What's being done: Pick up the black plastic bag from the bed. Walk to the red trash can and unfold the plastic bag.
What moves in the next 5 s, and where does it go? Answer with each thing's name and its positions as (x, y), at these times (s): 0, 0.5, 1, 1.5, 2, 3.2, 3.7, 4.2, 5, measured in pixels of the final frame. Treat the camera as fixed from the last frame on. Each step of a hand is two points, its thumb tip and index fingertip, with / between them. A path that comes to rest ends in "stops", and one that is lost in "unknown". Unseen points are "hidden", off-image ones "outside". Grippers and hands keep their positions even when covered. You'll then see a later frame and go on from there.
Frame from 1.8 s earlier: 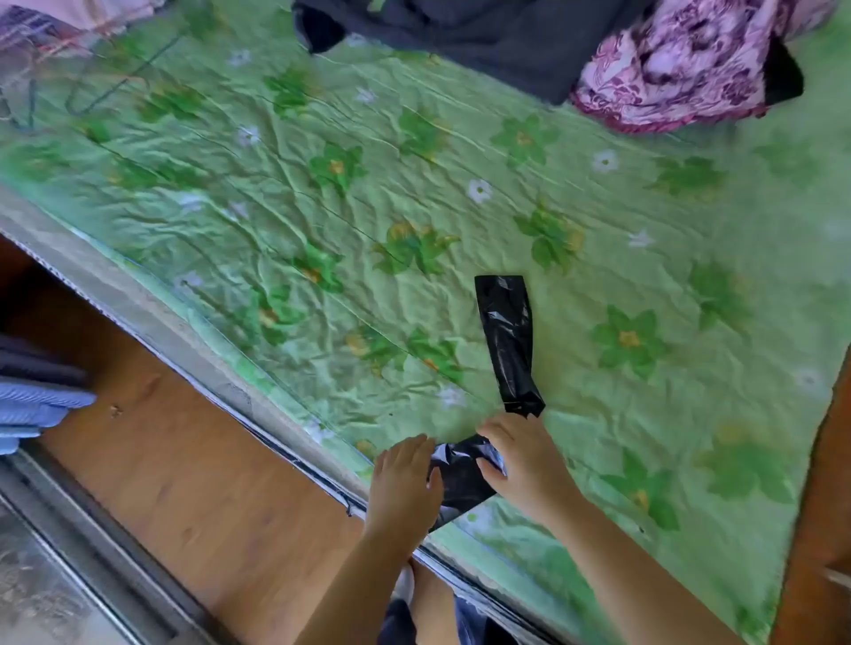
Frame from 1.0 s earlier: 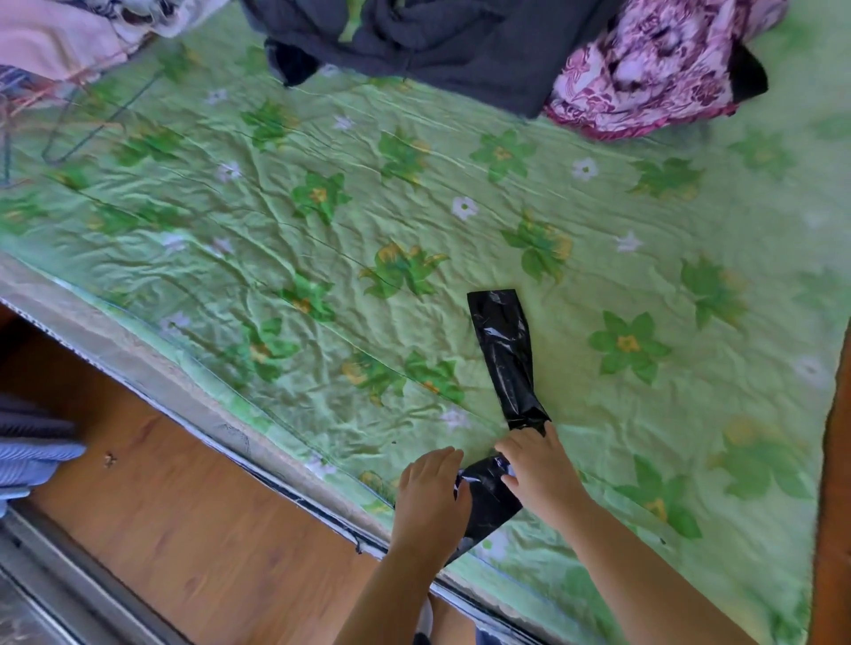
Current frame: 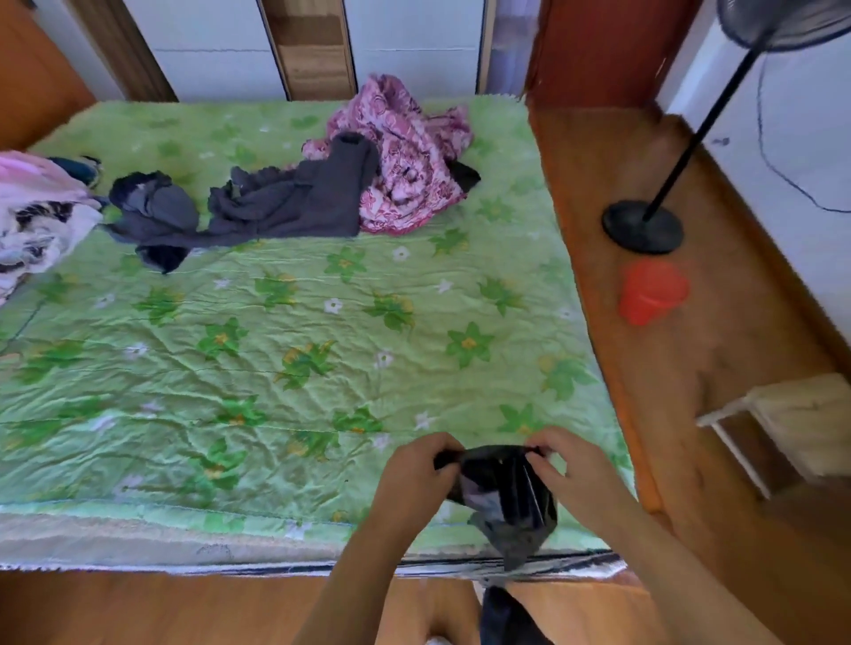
black plastic bag: (505, 495) (779, 571) outside outside outside (752, 232) (800, 265) (798, 269) (744, 241)
left hand: (448, 463)/(463, 454) (752, 493)/(769, 495) outside outside outside (750, 219)/(748, 223) (805, 248)/(795, 252) (776, 244)/(786, 244) (746, 234)/(741, 234)
right hand: (527, 455)/(520, 449) (788, 524)/(801, 509) outside outside outside (736, 223)/(740, 226) (791, 247)/(805, 248) (787, 245)/(803, 248) (739, 233)/(742, 231)

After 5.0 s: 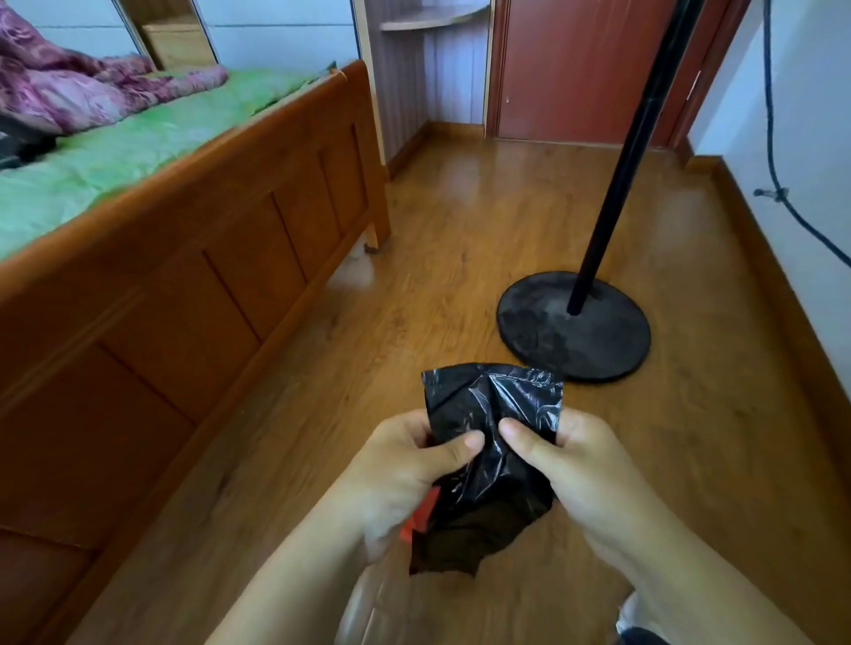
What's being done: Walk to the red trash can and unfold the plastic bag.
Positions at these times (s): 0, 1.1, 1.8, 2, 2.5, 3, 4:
black plastic bag: (487, 468) (479, 456) (469, 466) (470, 482) (471, 501) (462, 496) (481, 454)
left hand: (488, 439)/(498, 427) (473, 412)/(475, 425) (483, 397)/(469, 420) (493, 405)/(476, 427) (479, 404)/(463, 433) (454, 391)/(446, 409) (474, 421)/(476, 425)
right hand: (495, 420)/(480, 418) (498, 408)/(485, 402) (478, 400)/(499, 380) (447, 415)/(451, 401) (476, 404)/(478, 413) (494, 377)/(512, 371) (523, 363)/(521, 372)

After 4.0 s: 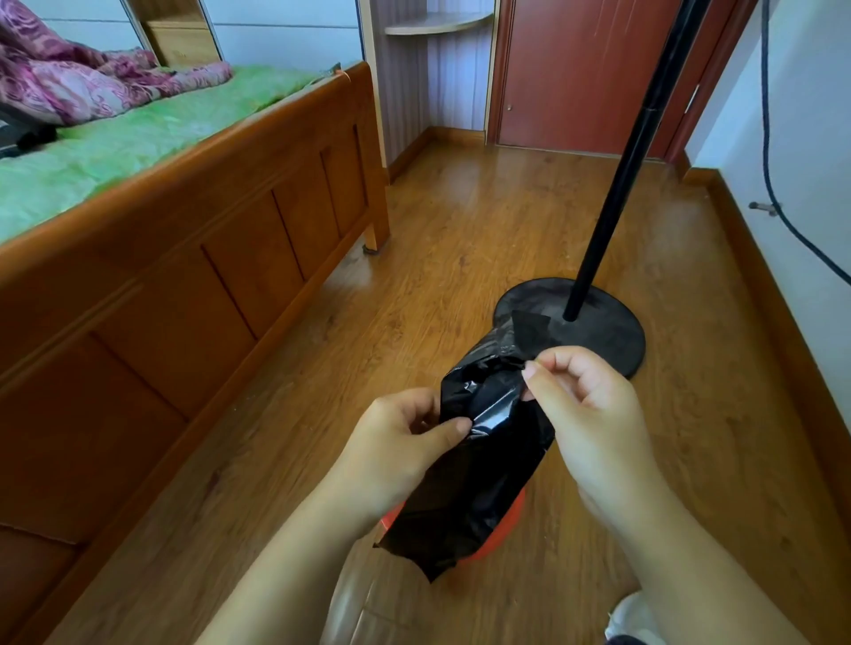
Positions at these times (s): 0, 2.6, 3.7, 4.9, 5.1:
black plastic bag: (476, 452) (470, 344) (436, 510) (450, 516) (438, 462)
left hand: (470, 419)/(472, 424) (444, 398)/(454, 385) (468, 409)/(450, 430) (453, 397)/(427, 416) (408, 370)/(391, 397)
right hand: (520, 362)/(519, 371) (554, 350)/(540, 342) (470, 411)/(467, 416) (519, 373)/(515, 375) (547, 370)/(540, 373)

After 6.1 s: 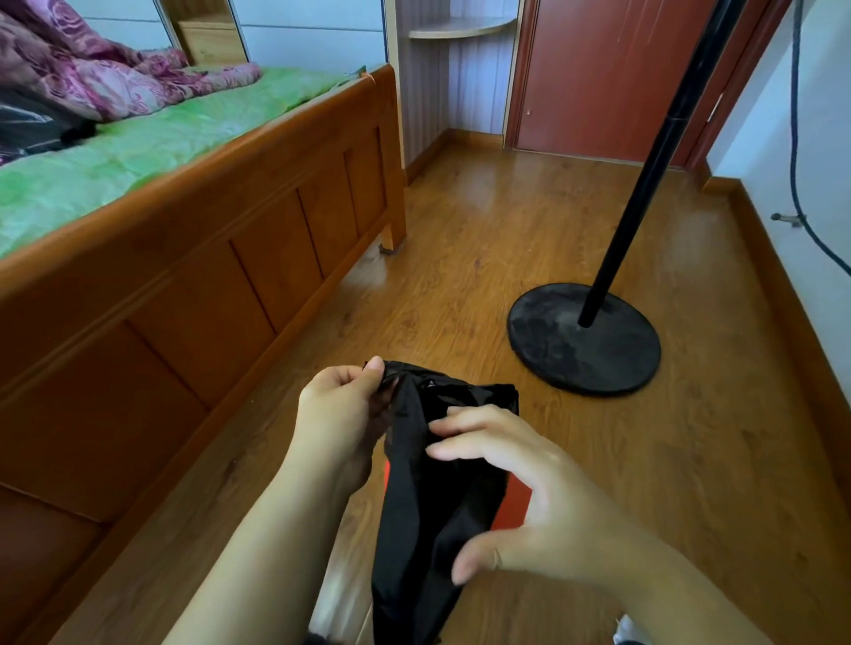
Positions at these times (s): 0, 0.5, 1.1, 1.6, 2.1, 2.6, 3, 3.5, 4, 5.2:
black plastic bag: (436, 492) (445, 441) (510, 452) (501, 447) (478, 437) (488, 466) (501, 469) (510, 502) (513, 503) (508, 476)
left hand: (382, 357)/(382, 381) (357, 353)/(350, 369) (503, 434)/(497, 394) (400, 350)/(412, 363) (405, 358)/(405, 372) (436, 378)/(431, 388) (494, 394)/(487, 407) (500, 398)/(513, 408) (488, 399)/(500, 411) (450, 380)/(456, 401)
right hand: (432, 570)/(419, 439) (493, 436)/(486, 436) (510, 410)/(498, 384) (528, 394)/(516, 386) (540, 380)/(582, 297) (498, 425)/(526, 444) (488, 410)/(526, 429) (486, 414)/(503, 432) (480, 419)/(504, 427) (503, 399)/(523, 407)

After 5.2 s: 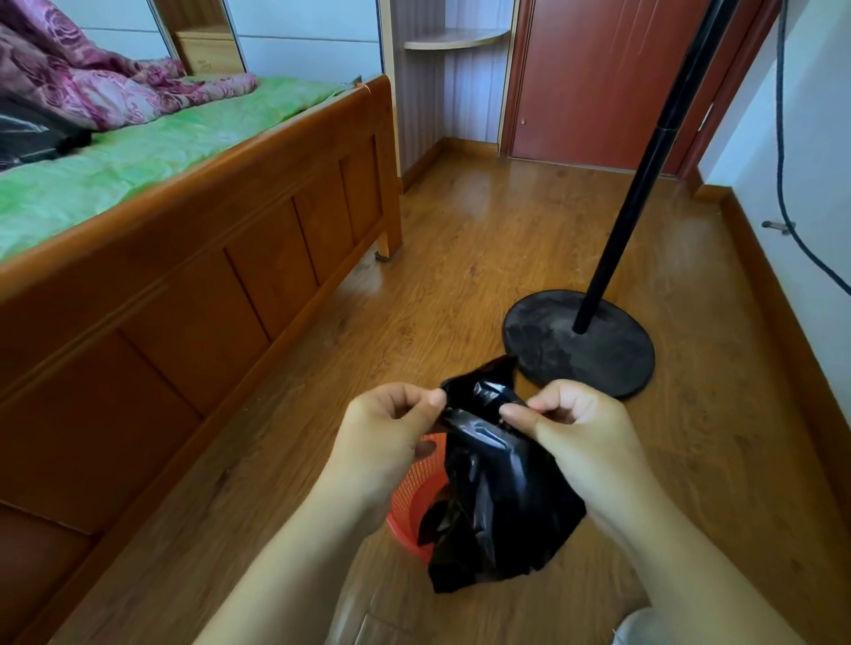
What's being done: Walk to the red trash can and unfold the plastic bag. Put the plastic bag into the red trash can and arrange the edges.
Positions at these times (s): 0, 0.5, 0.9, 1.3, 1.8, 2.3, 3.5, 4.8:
black plastic bag: (500, 485) (502, 434) (506, 442) (516, 497) (469, 480) (456, 440) (460, 488) (446, 462)
left hand: (443, 389)/(449, 410) (365, 375)/(375, 381) (379, 362)/(356, 342) (477, 434)/(471, 399) (400, 380)/(415, 380) (339, 380)/(365, 366) (389, 464)/(395, 465) (418, 412)/(411, 421)
right hand: (495, 408)/(515, 416) (559, 386)/(571, 392) (568, 380)/(571, 377) (512, 413)/(513, 414) (491, 447)/(502, 417) (557, 408)/(554, 406) (540, 456)/(524, 454) (497, 424)/(478, 428)

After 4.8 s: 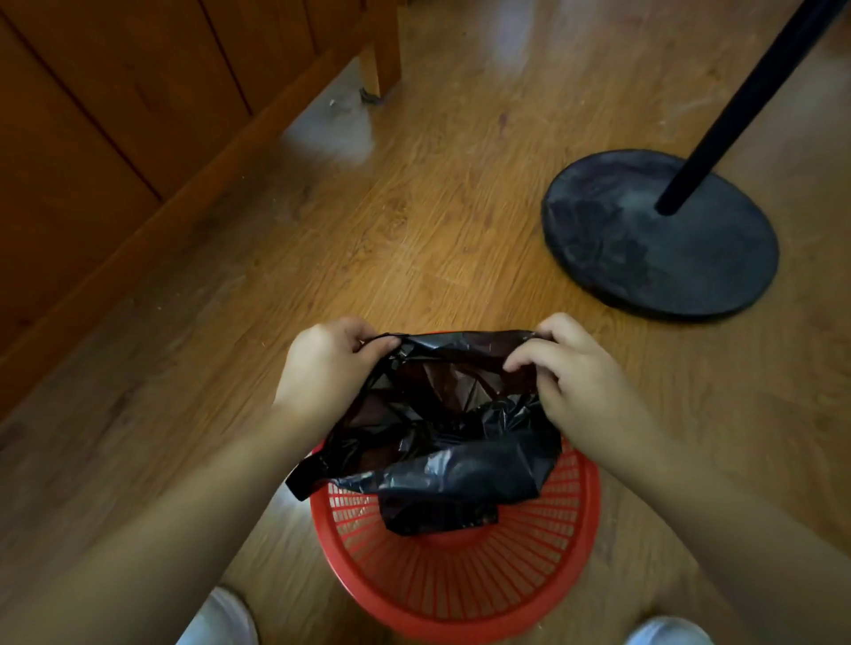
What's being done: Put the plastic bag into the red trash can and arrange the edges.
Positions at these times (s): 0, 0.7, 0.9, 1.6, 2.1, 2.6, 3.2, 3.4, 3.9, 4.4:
black plastic bag: (439, 426) (450, 423) (449, 403) (435, 436) (427, 430) (421, 427) (435, 384) (436, 392) (451, 338) (450, 348)
red mesh trash can: (455, 512) (455, 512) (449, 481) (477, 519) (465, 509) (458, 492) (420, 460) (418, 462) (453, 426) (449, 365)
left hand: (394, 332)/(380, 346) (466, 346)/(473, 339) (446, 369)/(462, 320) (421, 353)/(428, 337) (366, 366)/(360, 374) (354, 352)/(350, 358) (330, 335)/(323, 344) (333, 334)/(328, 348) (338, 330)/(331, 348) (339, 339)/(336, 356)
right hand: (541, 363)/(504, 368) (519, 320)/(494, 302) (525, 320)/(504, 302) (513, 390)/(490, 334) (553, 398)/(543, 359) (556, 446)/(530, 440) (609, 456)/(586, 451) (565, 498)/(552, 496) (536, 447)/(556, 398) (514, 450)/(511, 456)

